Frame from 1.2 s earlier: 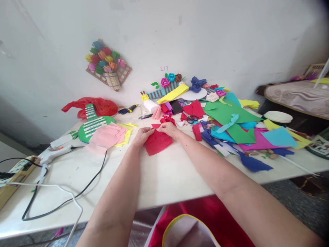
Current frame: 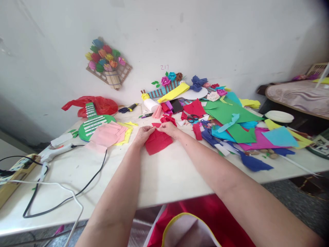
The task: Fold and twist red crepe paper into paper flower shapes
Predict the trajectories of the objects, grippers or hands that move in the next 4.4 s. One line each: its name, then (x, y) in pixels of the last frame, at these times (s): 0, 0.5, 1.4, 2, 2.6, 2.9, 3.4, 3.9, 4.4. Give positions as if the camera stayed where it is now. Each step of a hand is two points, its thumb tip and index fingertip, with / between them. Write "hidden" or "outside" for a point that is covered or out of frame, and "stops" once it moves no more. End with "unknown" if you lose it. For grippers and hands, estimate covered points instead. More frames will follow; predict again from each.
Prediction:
left hand: (157, 128)/(155, 132) (157, 128)/(155, 133) (156, 127)/(153, 130) (155, 125)/(152, 128) (154, 127)/(150, 130) (151, 126)/(149, 126) (152, 127)/(149, 123) (155, 128)/(153, 130) (154, 127)/(152, 130)
right hand: (157, 129)/(161, 131) (157, 128)/(162, 131) (157, 129)/(159, 132) (156, 129)/(159, 131) (158, 125)/(162, 127) (160, 126)/(159, 123) (161, 126)/(158, 122) (158, 129)/(155, 125) (158, 128)/(159, 126)

